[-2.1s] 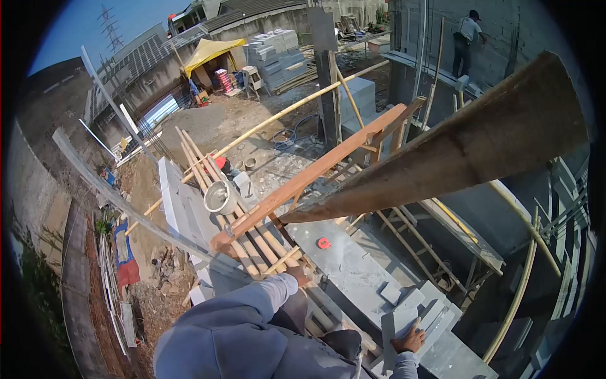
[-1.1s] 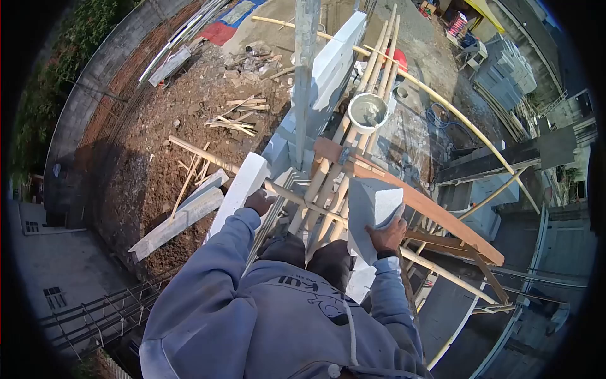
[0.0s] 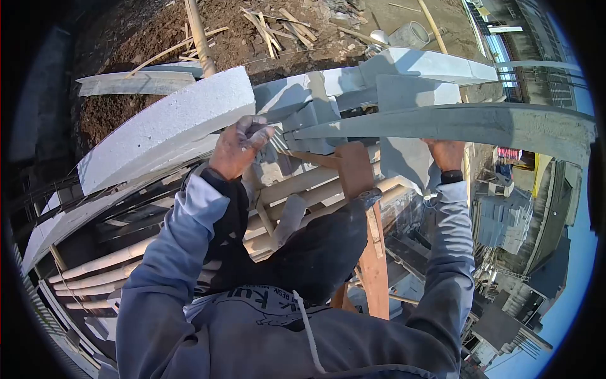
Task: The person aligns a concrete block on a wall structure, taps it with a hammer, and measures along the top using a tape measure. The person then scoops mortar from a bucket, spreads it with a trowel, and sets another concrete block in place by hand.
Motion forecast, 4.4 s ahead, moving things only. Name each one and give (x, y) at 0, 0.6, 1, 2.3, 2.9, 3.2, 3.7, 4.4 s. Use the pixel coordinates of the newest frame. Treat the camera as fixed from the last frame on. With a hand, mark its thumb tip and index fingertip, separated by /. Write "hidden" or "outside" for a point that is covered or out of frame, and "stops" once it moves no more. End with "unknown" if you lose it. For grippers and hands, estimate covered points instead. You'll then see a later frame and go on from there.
cut light-grey concrete block: (413, 128) (354, 87) (346, 82) (331, 91) (332, 88) (333, 82) (328, 82) (344, 95)
left hand: (270, 133)/(264, 125) (253, 171)/(253, 147) (242, 171)/(243, 144) (264, 179)/(262, 155) (276, 162)/(269, 148) (300, 131)/(291, 122) (310, 78)/(298, 75) (327, 58)/(319, 48)
right hand: (420, 133)/(439, 113) (366, 99)/(385, 66) (349, 82)/(375, 57) (331, 85)/(363, 65) (327, 90)/(355, 70) (330, 90)/(357, 70) (341, 92)/(352, 74) (344, 91)/(359, 77)

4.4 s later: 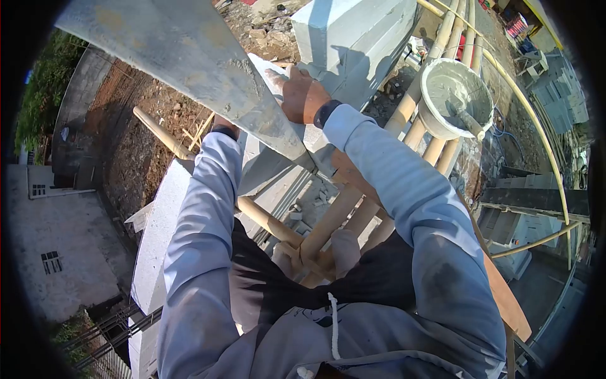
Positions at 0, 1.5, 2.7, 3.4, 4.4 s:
cut light-grey concrete block: (289, 102) (277, 102) (276, 100) (273, 101) (271, 102)
wooden-handled hammer: hidden (334, 101) (315, 102) (304, 103) (282, 93)
left hand: (244, 84)/(238, 81) (241, 83)/(233, 86) stops
right hand: (266, 103)/(275, 73) (331, 99)/(331, 107) (321, 114)/(334, 108) (316, 114)/(321, 102) (302, 98)/(288, 90)

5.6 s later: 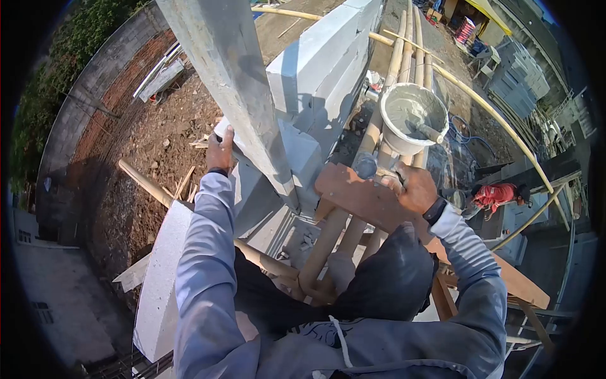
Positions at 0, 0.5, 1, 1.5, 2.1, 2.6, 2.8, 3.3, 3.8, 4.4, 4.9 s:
cut light-grey concrete block: (289, 150) (279, 145) (280, 147) (268, 147) (270, 145) (270, 145) (272, 149) (270, 148) (273, 150) (274, 149) (268, 154)
wooden-handled hammer: (383, 174) (397, 209) (398, 210) (398, 206) (399, 209) (395, 210) (396, 209) (407, 170) (404, 179) (383, 171) (403, 170)
left hand: (231, 132)/(222, 134) (228, 136)/(223, 135) (234, 132)/(232, 132) (253, 135)/(255, 134) (273, 145)/(271, 142) (273, 146)/(268, 147) (274, 144)/(270, 145) (270, 155)/(265, 148) (276, 146)/(271, 149) (280, 139)/(277, 146) (266, 149)/(278, 160)
right hand: (387, 182)/(398, 168) (398, 219)/(404, 207) (396, 221)/(403, 205) (391, 202)/(399, 189) (393, 221)/(400, 202) (391, 221)/(396, 205) (391, 220)/(396, 206) (404, 175)/(411, 172) (401, 183)/(403, 173) (384, 177)/(384, 167) (398, 179)/(404, 167)

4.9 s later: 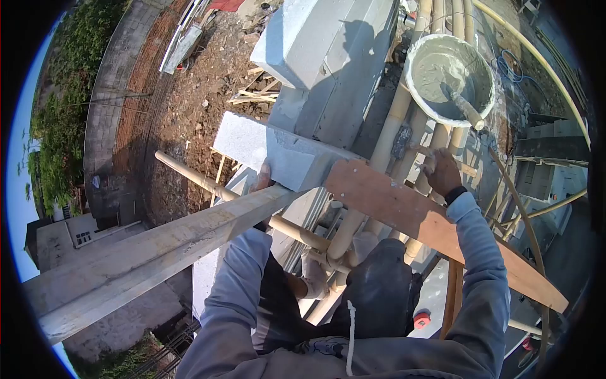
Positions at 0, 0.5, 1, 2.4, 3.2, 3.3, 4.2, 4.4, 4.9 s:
cut light-grey concrete block: (275, 154) (278, 151) (278, 151) (278, 151) (278, 151) (278, 151) (283, 149) (296, 150) (298, 151)
left hand: (263, 166)/(283, 164) (264, 309)/(251, 286) (139, 378)/(143, 331) (247, 375)/(257, 373) (246, 349)/(257, 345) (246, 347)/(258, 344) (212, 142)/(206, 146) (229, 146)/(223, 148) (231, 149)/(227, 147)
right hand: (426, 167)/(434, 152) (435, 305)/(451, 293) (474, 352)/(489, 337) (325, 366)/(376, 332) (422, 286)/(445, 266) (424, 277)/(446, 256) (290, 147)/(308, 122) (271, 158)/(287, 125) (276, 161)/(297, 134)

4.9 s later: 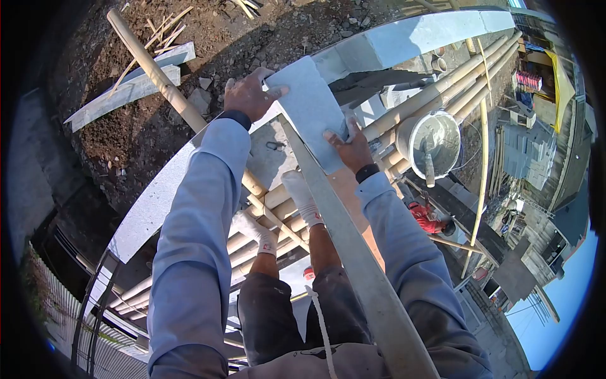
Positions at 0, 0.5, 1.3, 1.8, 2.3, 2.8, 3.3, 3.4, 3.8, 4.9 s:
cut light-grey concrete block: (309, 112) (313, 112) (325, 110) (321, 111) (317, 111) (312, 110) (319, 112) stops
wooden-handled hammer: hidden (379, 163) (383, 157) (366, 147) (349, 142) (344, 136) (356, 101) (338, 93) (340, 81) (342, 90)
right hand: (325, 134)/(344, 118) (378, 169)/(387, 168) (383, 168)/(391, 169) (366, 161)/(366, 165) (352, 151)/(351, 163) (348, 144)/(346, 157) (362, 107)/(363, 115) (348, 98)/(350, 105) (337, 83)/(349, 93) (343, 88)/(345, 101)

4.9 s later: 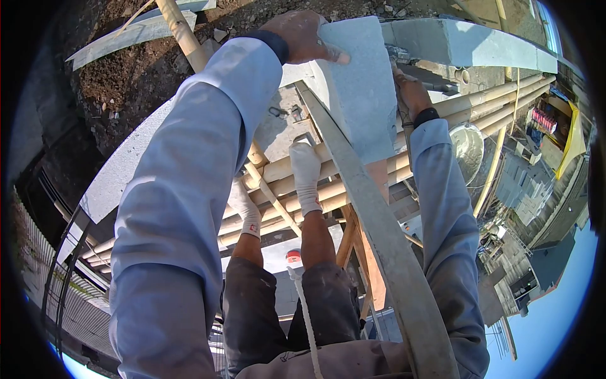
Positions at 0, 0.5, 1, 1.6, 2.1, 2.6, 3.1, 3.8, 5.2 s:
wooden-handled hammer: (398, 71) (412, 96) (408, 162) (405, 166) (404, 142) (435, 44) outside (435, 35) (374, 188)
left hand: (342, 63)/(319, 35) (344, 65)/(318, 32) (342, 65)/(318, 22) (344, 65)/(320, 26) (344, 66)/(321, 28) (341, 65)/(314, 26) (335, 55)/(310, 18) (332, 57)/(308, 21) (335, 59)/(304, 18)
right hand: (395, 70)/(389, 85) (409, 107)/(408, 114) (396, 179)/(404, 170) (386, 174)/(402, 160) (389, 162)/(402, 149) (422, 79)/(432, 69) outside (439, 21)/(443, 16) (362, 221)/(376, 215)

